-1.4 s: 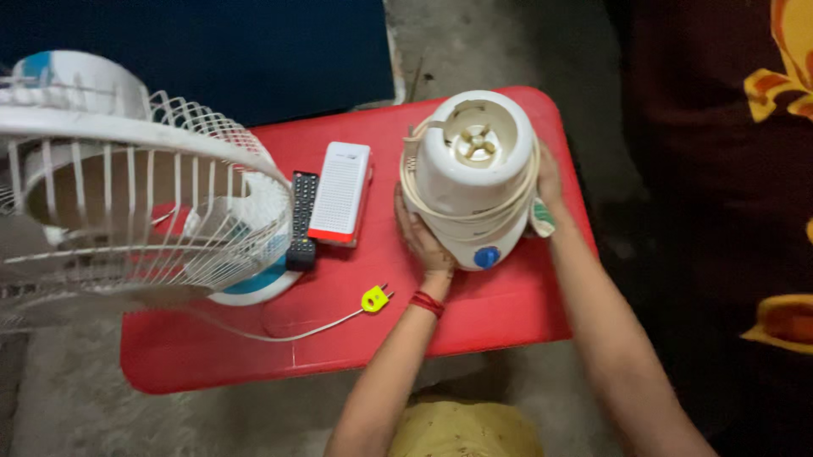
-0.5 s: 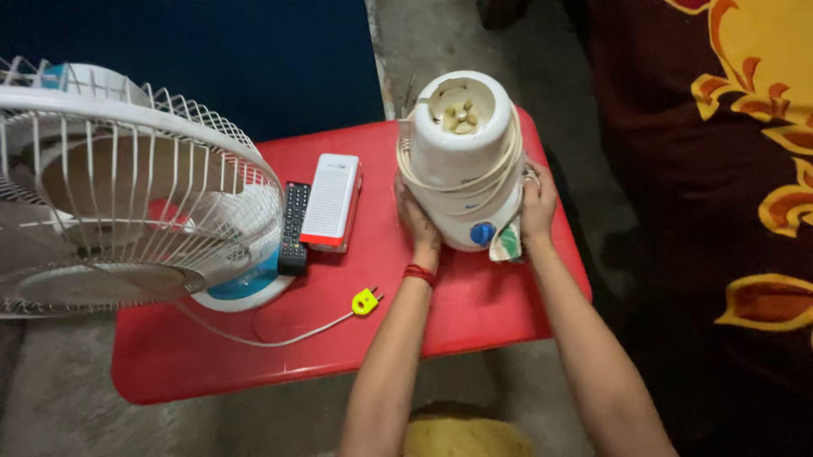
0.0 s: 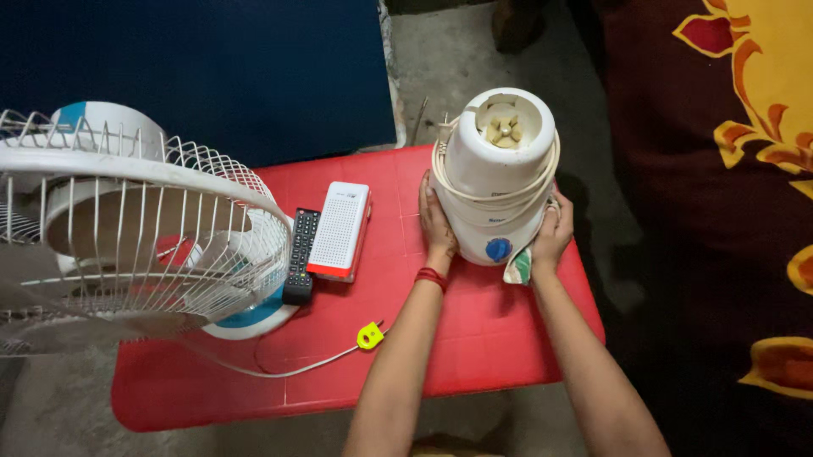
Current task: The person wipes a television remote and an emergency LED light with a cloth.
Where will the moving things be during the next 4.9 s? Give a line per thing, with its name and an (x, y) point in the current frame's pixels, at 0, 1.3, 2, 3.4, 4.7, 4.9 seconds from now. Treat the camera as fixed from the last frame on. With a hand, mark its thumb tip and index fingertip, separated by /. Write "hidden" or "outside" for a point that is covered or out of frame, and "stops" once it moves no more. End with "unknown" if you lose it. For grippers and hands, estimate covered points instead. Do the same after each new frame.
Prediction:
multicolored striped cloth: (521, 263) (487, 336) (406, 315) (441, 307) (426, 277) (422, 270)
black television remote: (302, 255) (302, 255) (302, 255) (330, 245) (435, 288) (425, 293)
left hand: (426, 188)/(429, 171) (456, 286)/(449, 263) (407, 307)/(408, 284) (334, 265)/(312, 248) (407, 283)/(418, 271) (397, 285)/(405, 267)
right hand: (552, 210)/(549, 193) (503, 313)/(507, 298) (418, 352)/(424, 302) (458, 304)/(460, 264) (430, 296)/(434, 256) (431, 293)/(434, 255)

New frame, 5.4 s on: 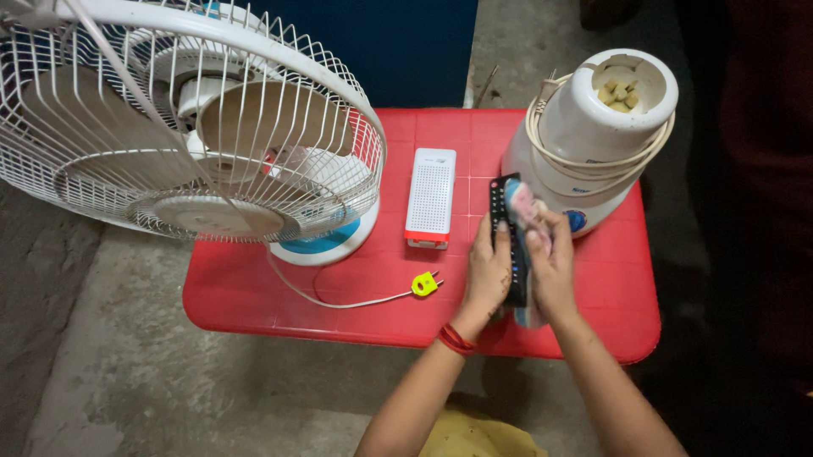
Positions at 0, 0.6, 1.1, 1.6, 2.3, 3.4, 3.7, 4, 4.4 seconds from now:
multicolored striped cloth: (526, 216) (514, 240) (528, 205) (525, 201) (511, 252) (511, 234) (521, 190) (515, 211) (508, 248)
black television remote: (509, 241) (499, 217) (515, 232) (512, 226) (492, 217) (498, 220) (507, 231) (499, 214) (489, 200)
left hand: (503, 224)/(503, 212) (492, 203)/(474, 179) (511, 213)/(499, 184) (506, 209)/(493, 180) (487, 202)/(472, 182) (501, 216)/(479, 176) (506, 212)/(490, 179) (495, 198)/(479, 172) (480, 189)/(473, 170)
right hand: (528, 235)/(534, 210) (526, 244)/(522, 223) (534, 218)/(532, 197) (532, 217)/(530, 198) (519, 257)/(517, 235) (519, 247)/(515, 224) (529, 206)/(528, 183) (524, 234)/(524, 214) (517, 257)/(512, 234)

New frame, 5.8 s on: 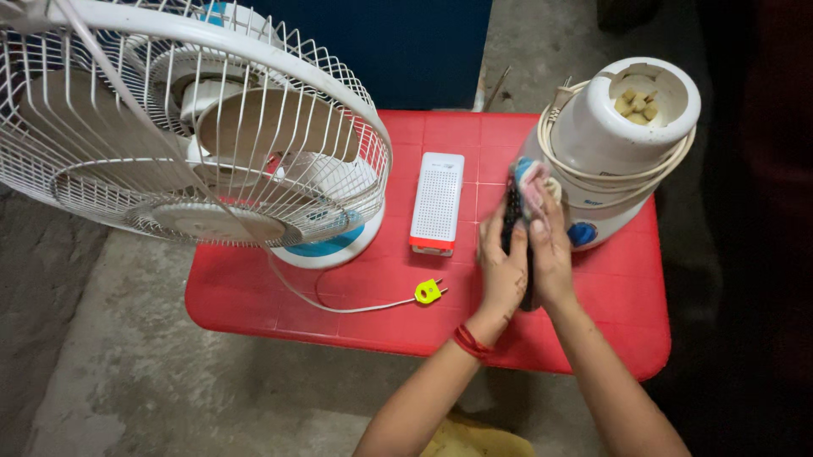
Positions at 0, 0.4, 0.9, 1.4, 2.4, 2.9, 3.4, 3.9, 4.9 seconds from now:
multicolored striped cloth: (533, 190) (524, 210) (527, 197) (529, 201) (521, 224) (534, 198) (530, 269) (538, 263) (528, 293)
black television remote: (517, 239) (514, 234) (513, 237) (516, 248) (509, 245) (519, 253) (496, 227) (502, 236) (488, 241)
left hand: (521, 224)/(506, 197) (510, 219)/(497, 191) (514, 214)/(507, 196) (515, 237)/(491, 206) (497, 218)/(497, 204) (511, 222)/(505, 204) (486, 200)/(462, 189) (524, 224)/(478, 202) (477, 206)/(502, 198)
right hand: (538, 222)/(537, 185) (530, 241)/(524, 205) (531, 228)/(532, 196) (536, 228)/(532, 199) (530, 248)/(525, 216) (540, 225)/(537, 191) (530, 294)/(538, 256) (536, 294)/(536, 264) (545, 311)/(546, 279)

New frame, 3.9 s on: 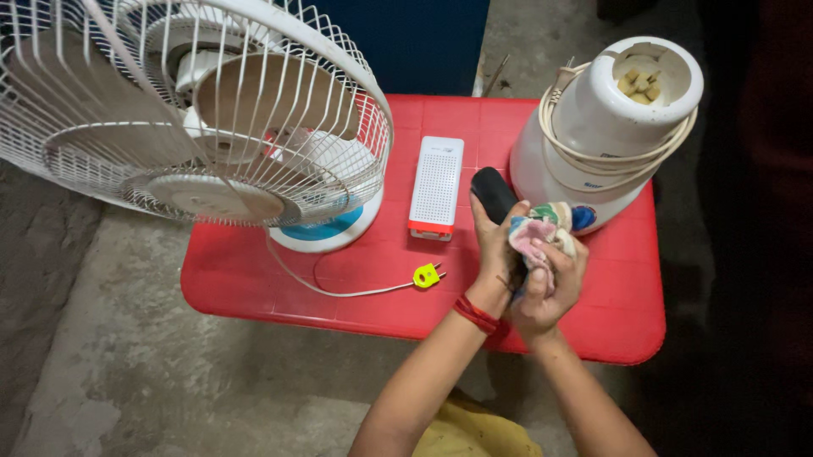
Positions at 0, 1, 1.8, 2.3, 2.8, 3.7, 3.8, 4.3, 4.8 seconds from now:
multicolored striped cloth: (540, 239) (529, 270) (522, 270) (530, 260) (534, 251) (526, 242) (524, 243) (526, 230) (511, 233)
black television remote: (503, 217) (490, 221) (484, 208) (486, 201) (487, 198) (492, 197) (492, 198) (491, 204) (493, 214)
left hand: (525, 204)/(479, 183) (479, 186)/(504, 177) (458, 183)/(481, 166) (460, 177)/(482, 160) (465, 171)/(485, 157) (475, 168)/(507, 179) (476, 169)/(503, 178) (467, 172)/(498, 158) (459, 188)/(503, 194)
right hand: (538, 269)/(538, 240) (547, 288)/(547, 257) (517, 289)/(512, 261) (528, 279)/(522, 250) (532, 266)/(531, 241) (523, 258)/(518, 233) (521, 264)/(515, 237) (524, 254)/(519, 224) (512, 258)/(509, 226)

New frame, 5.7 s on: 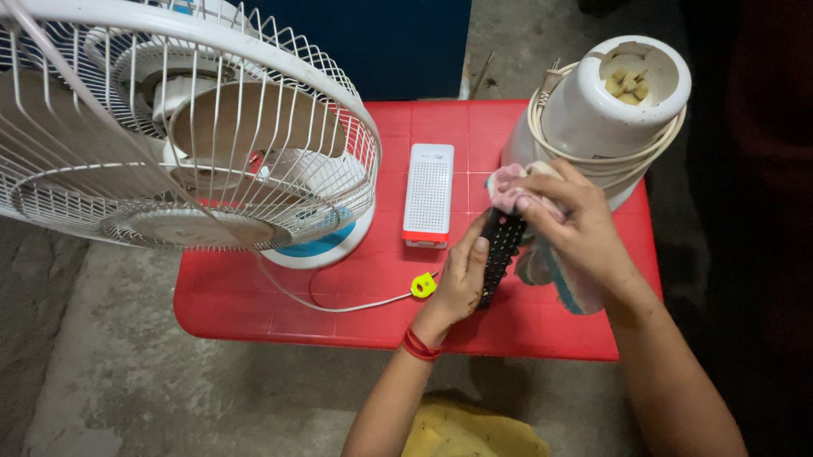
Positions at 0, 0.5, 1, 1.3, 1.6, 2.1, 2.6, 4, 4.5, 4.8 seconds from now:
multicolored striped cloth: (527, 203) (544, 240) (530, 230) (530, 229) (521, 217) (549, 208) (554, 213) (528, 280) (531, 256) (536, 265)
black television remote: (498, 248) (504, 255) (505, 244) (502, 242) (507, 234) (521, 222) (529, 220) (519, 222) (520, 229) (520, 216)
left hand: (483, 236)/(498, 205) (486, 233)/(503, 214) (479, 212)/(495, 207) (479, 208)/(487, 209) (492, 212)/(494, 220) (510, 246)/(513, 260) (515, 241)/(515, 256) (549, 194)/(505, 167) (553, 179)/(520, 171) (539, 159)/(520, 160)
right hand: (519, 205)/(506, 186) (528, 193)/(512, 192) (539, 208)/(536, 178) (555, 206)/(543, 175) (527, 216)/(540, 180) (574, 186)/(572, 159) (582, 184)/(568, 153) (534, 219)/(528, 200) (532, 222)/(528, 218) (533, 236)/(532, 232)

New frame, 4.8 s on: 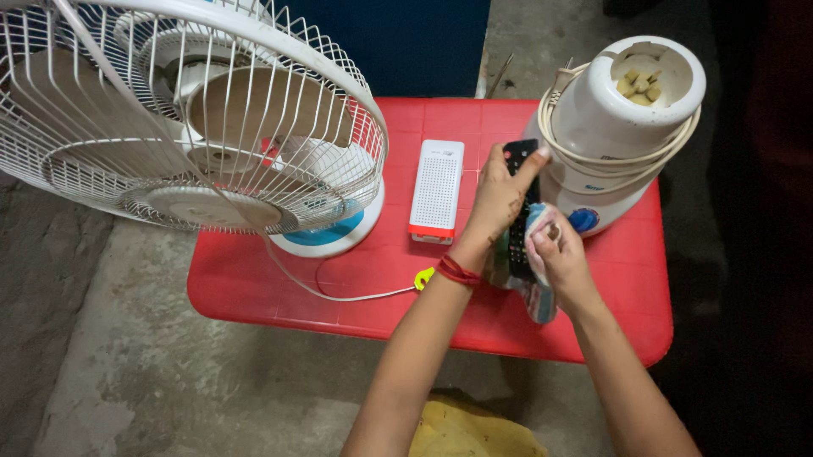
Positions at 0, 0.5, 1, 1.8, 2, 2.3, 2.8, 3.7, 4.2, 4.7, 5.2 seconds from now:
multicolored striped cloth: (537, 260) (537, 268) (559, 264) (563, 280) (561, 280) (562, 280) (561, 280) (517, 273) (472, 255) (472, 247) (457, 242)
black television remote: (522, 209) (506, 196) (513, 216) (491, 214) (493, 190) (491, 184) (491, 156) stops
left hand: (544, 153)/(526, 154) (511, 151)/(499, 156) (518, 185)/(518, 198) (511, 201)/(478, 186) (513, 180)/(474, 161) (514, 187)/(471, 158) (509, 200)/(485, 167) (416, 214)/(394, 191) (404, 203)/(402, 191) (423, 209)/(403, 195) (420, 210)/(405, 196)
right hand: (536, 231)/(535, 227) (558, 231)/(544, 211) (600, 241)/(577, 220) (614, 243)/(602, 247) (614, 243)/(603, 246) (615, 244)/(603, 247) (614, 244)/(603, 247) (555, 230)/(550, 230) (475, 231)/(492, 205) (468, 232)/(488, 201) (460, 273)/(468, 222)

